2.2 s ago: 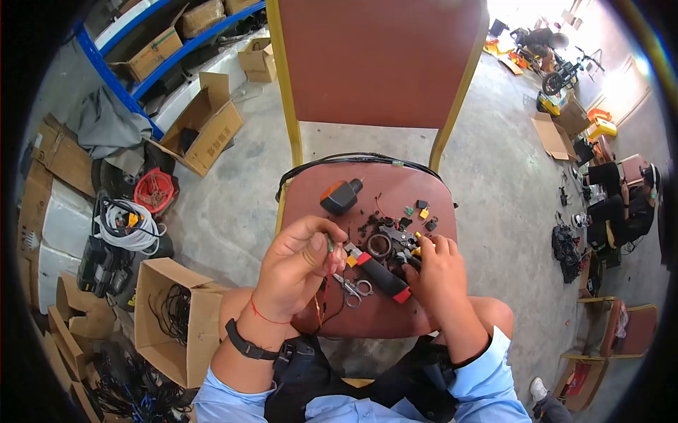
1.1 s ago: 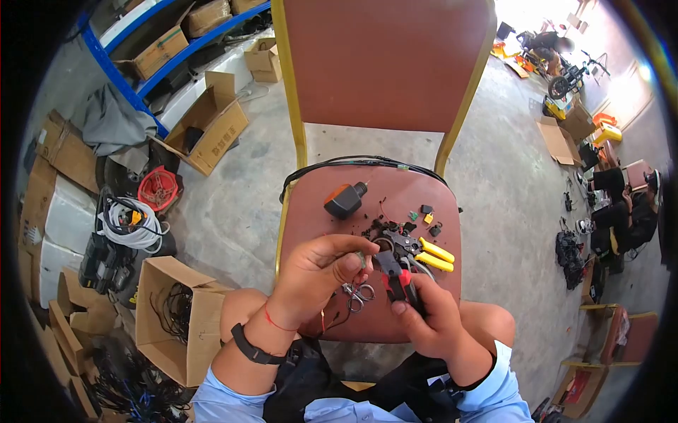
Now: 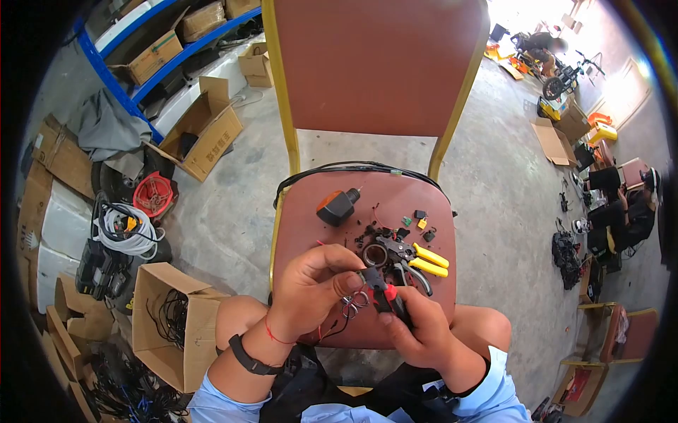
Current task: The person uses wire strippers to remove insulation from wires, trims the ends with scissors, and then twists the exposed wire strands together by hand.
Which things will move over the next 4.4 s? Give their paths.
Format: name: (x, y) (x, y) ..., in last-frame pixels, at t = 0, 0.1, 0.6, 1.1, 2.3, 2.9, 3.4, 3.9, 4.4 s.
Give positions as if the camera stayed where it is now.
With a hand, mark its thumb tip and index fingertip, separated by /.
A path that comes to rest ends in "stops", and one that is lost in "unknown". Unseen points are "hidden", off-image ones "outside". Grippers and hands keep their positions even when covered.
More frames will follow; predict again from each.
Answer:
red and black utility knife: (388, 296) (386, 298) (391, 300) (395, 296) (402, 299) (410, 290) (407, 294) (394, 297) (390, 298)
left hand: (358, 282)/(361, 268) (357, 282)/(359, 271) (360, 284)/(358, 275) (353, 272)/(352, 266) (352, 263)/(346, 260) (337, 267)/(348, 256) (342, 273)/(349, 262) (343, 272)/(347, 267) (346, 278)/(351, 270)
right hand: (379, 321)/(379, 295) (377, 322)/(378, 296) (378, 322)/(382, 299) (374, 320)/(379, 298) (376, 325)/(388, 316) (376, 322)/(379, 295) stops

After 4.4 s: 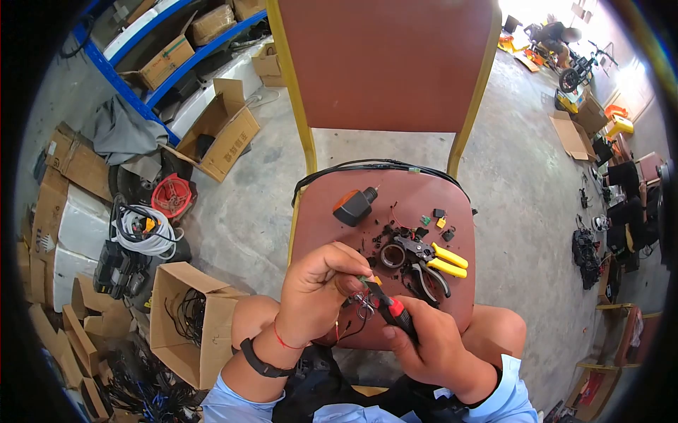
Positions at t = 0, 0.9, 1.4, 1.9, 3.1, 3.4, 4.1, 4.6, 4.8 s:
right hand: (381, 334)/(391, 301) (386, 327)/(393, 301) (387, 330)/(394, 304) (391, 331)/(399, 307) (395, 329)/(402, 305) stops

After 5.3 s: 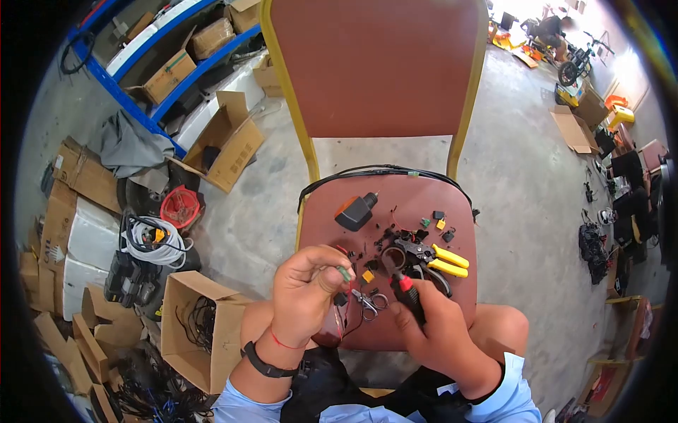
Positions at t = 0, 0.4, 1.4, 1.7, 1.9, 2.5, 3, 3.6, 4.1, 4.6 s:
red and black utility knife: (406, 291) (437, 279) (428, 286) (424, 290) (418, 297) (411, 299) (419, 284) (411, 296) (412, 309) (415, 309)
black wire harness with green connector: (340, 299) (386, 305) (390, 302) (392, 304) (391, 308) (391, 310) (382, 308) (373, 305) (376, 303) (381, 309)
left hand: (336, 273)/(342, 265) (388, 290)/(393, 277) (390, 292)/(398, 272) (390, 292)/(395, 272) (387, 293)/(393, 280) (382, 298)/(391, 280) (391, 285)/(396, 275) (370, 279)/(378, 271) (376, 282)/(383, 269) (384, 289)/(387, 273)
right hand: (395, 310)/(402, 290) (404, 296)/(414, 275) (401, 292)/(409, 272) (398, 295)/(405, 278) (396, 300)/(403, 283) (395, 300)/(400, 287) (394, 294)/(400, 283) (391, 310)/(400, 279) (398, 321)/(405, 296) (403, 323)/(409, 297)

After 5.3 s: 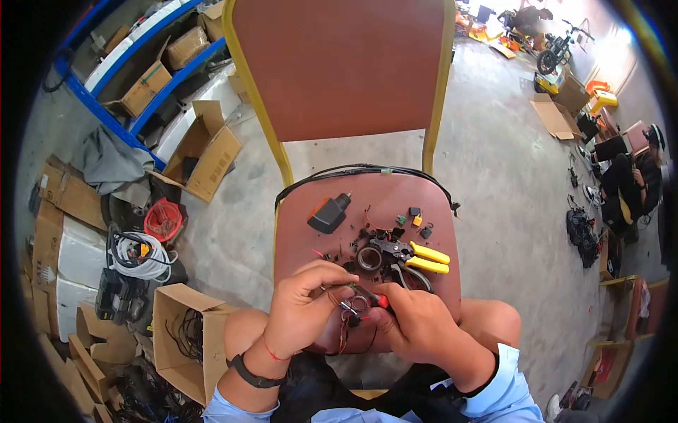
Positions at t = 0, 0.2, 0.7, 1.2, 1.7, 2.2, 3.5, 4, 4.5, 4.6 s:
red and black utility knife: (380, 301) (379, 304) (374, 310) (389, 297) (397, 284) (395, 289) (385, 299) (385, 292) (391, 282) (392, 281)
black wire harness with green connector: (347, 312) (346, 315) (346, 319) (320, 311) (353, 309) (357, 308) (352, 313) (352, 314) (356, 311) (357, 311)
left hand: (349, 293)/(354, 279) (340, 296)/(354, 285) (338, 296)/(348, 289) (316, 280)/(315, 271) (359, 290)/(361, 272) (358, 297)/(360, 276) (354, 295)/(358, 278) (350, 293)/(356, 279) (354, 289)/(360, 275) (359, 287)/(363, 272)
right hand: (370, 313)/(381, 301) (369, 315)/(381, 305) (363, 321)/(383, 316) (375, 305)/(393, 299) (369, 297)/(375, 275) (368, 300)/(373, 283) (360, 305)/(369, 288) (361, 296)/(372, 288) (365, 289)/(375, 281) (364, 289)/(376, 278)

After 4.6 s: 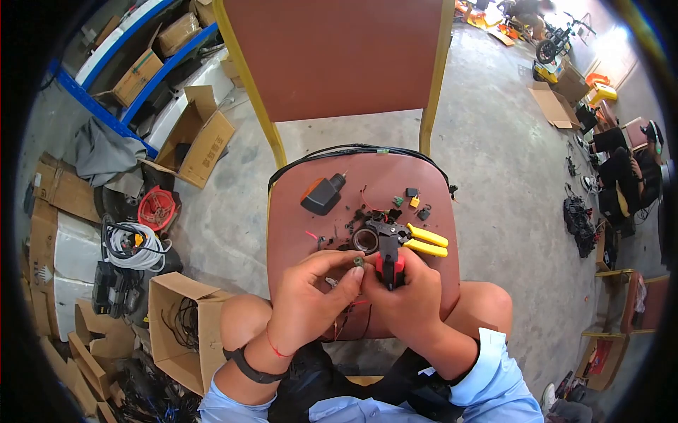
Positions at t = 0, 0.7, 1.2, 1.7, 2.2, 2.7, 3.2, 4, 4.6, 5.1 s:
red and black utility knife: (390, 264) (387, 263) (381, 262) (384, 263) (416, 244) (433, 232) (459, 218) (335, 293) (304, 281) (295, 287)
black wire harness with green connector: (354, 296) (351, 297) (349, 285) (348, 283) (356, 278) (372, 281) (359, 287) (282, 252) (274, 245) (278, 278)
left hand: (355, 271)/(359, 255) (351, 269)/(358, 253) (349, 251)/(350, 242) (349, 246)/(355, 238) (346, 247)/(363, 245) (373, 278)/(388, 277) (363, 267)/(371, 266) (227, 196)/(238, 193) (217, 195)/(211, 191) (182, 106)/(187, 105)
right hand: (360, 272)/(373, 261) (359, 272)/(366, 261) (359, 253)/(359, 251) (360, 257)/(362, 251) (399, 225)/(402, 220) (418, 207)/(421, 202) (457, 184)/(452, 179) (325, 311)/(326, 283) (289, 289)/(292, 274) (280, 300)/(279, 285)

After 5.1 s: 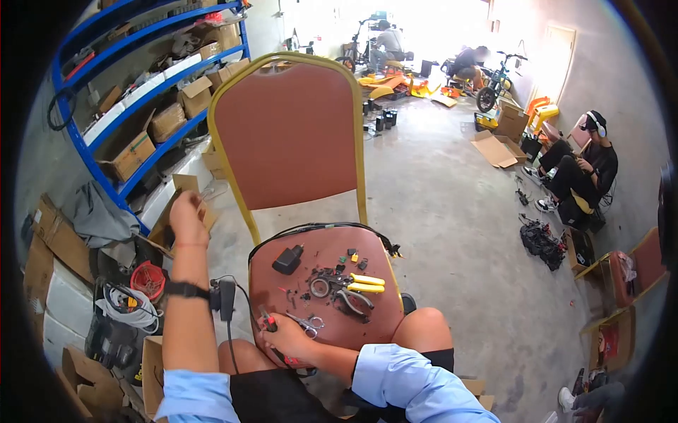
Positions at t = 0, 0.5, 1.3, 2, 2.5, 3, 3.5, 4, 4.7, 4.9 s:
red and black utility knife: (271, 325) (285, 356) (324, 296) (325, 301) stops
black wire harness with green connector: (257, 306) (262, 326) (272, 307) (280, 314) (281, 316) (279, 316) (280, 316) stops
left hand: (191, 193)/(194, 193) (257, 260)/(262, 257) (294, 273)/(302, 267) (294, 283)/(304, 280) (296, 286)/(305, 283) (296, 286)/(305, 283) (300, 290)/(306, 284) (298, 291)/(304, 282) (298, 295)/(304, 285) (303, 294)/(307, 285)
right hand: (261, 333)/(259, 324) (260, 344)/(261, 341) (309, 298)/(309, 292) (315, 307)/(313, 294) (316, 306)/(313, 293) (318, 309)/(315, 294) (318, 308)/(317, 293) (318, 307)/(315, 297) (316, 314)/(314, 301) (317, 310)/(315, 294)

